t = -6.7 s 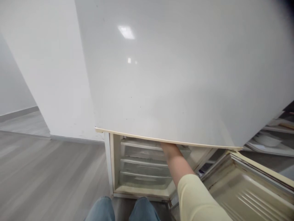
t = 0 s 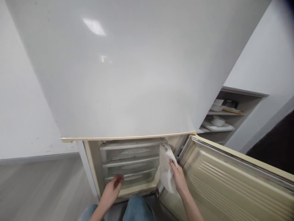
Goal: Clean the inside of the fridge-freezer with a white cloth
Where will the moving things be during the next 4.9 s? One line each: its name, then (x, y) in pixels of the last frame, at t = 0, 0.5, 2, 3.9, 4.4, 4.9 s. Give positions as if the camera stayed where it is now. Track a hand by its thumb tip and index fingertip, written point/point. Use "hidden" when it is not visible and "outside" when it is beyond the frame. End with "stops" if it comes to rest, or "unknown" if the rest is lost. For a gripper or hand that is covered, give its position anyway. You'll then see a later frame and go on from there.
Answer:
white cloth: (167, 168) (173, 196) hidden hidden hidden (108, 158)
clear plastic freezer drawer: (132, 152) (132, 152) (132, 152) (137, 170) stops
left hand: (122, 181)/(124, 179) (135, 150)/(135, 150) unknown
right hand: (169, 159)/(164, 158) (184, 184)/(176, 183) unknown

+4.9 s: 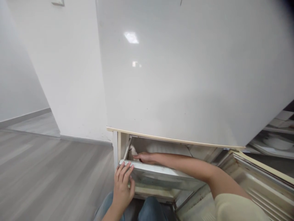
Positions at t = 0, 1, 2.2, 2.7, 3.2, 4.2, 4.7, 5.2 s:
white cloth: (133, 152) (150, 150) hidden hidden (181, 152) (155, 151) (144, 150) (140, 142)
right hand: (131, 156)/(133, 159) (151, 146)/(147, 147) unknown

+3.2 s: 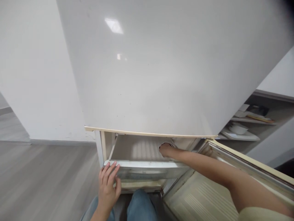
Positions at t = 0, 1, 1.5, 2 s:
white cloth: (166, 145) (143, 146) (132, 147) (127, 139)

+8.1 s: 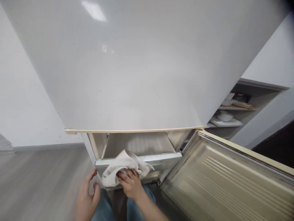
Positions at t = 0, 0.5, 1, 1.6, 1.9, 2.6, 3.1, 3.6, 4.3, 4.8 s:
white cloth: (125, 166) (155, 166) (144, 160) (143, 160) (143, 160) (153, 154) (152, 145) (153, 140) (133, 155) (166, 141)
clear plastic freezer drawer: (140, 162) (140, 159) (138, 154) (138, 154) (138, 154) (138, 150) (138, 142) stops
left hand: (97, 182)/(95, 172) (93, 191)/(92, 180) (101, 188)/(100, 173) (103, 188)/(103, 173) (104, 188)/(103, 172) (112, 177)/(111, 161) (113, 167)/(112, 152) (109, 199)/(115, 187) (108, 206)/(112, 193) (113, 201)/(117, 190)
right hand: (120, 182)/(115, 177) (147, 170)/(146, 166) (137, 166)/(134, 162) (137, 167)/(134, 163) (138, 167)/(135, 164) (148, 159)/(147, 158) (151, 151)/(150, 149) (146, 145)/(146, 139) (131, 161)/(122, 156) (161, 145)/(163, 139)

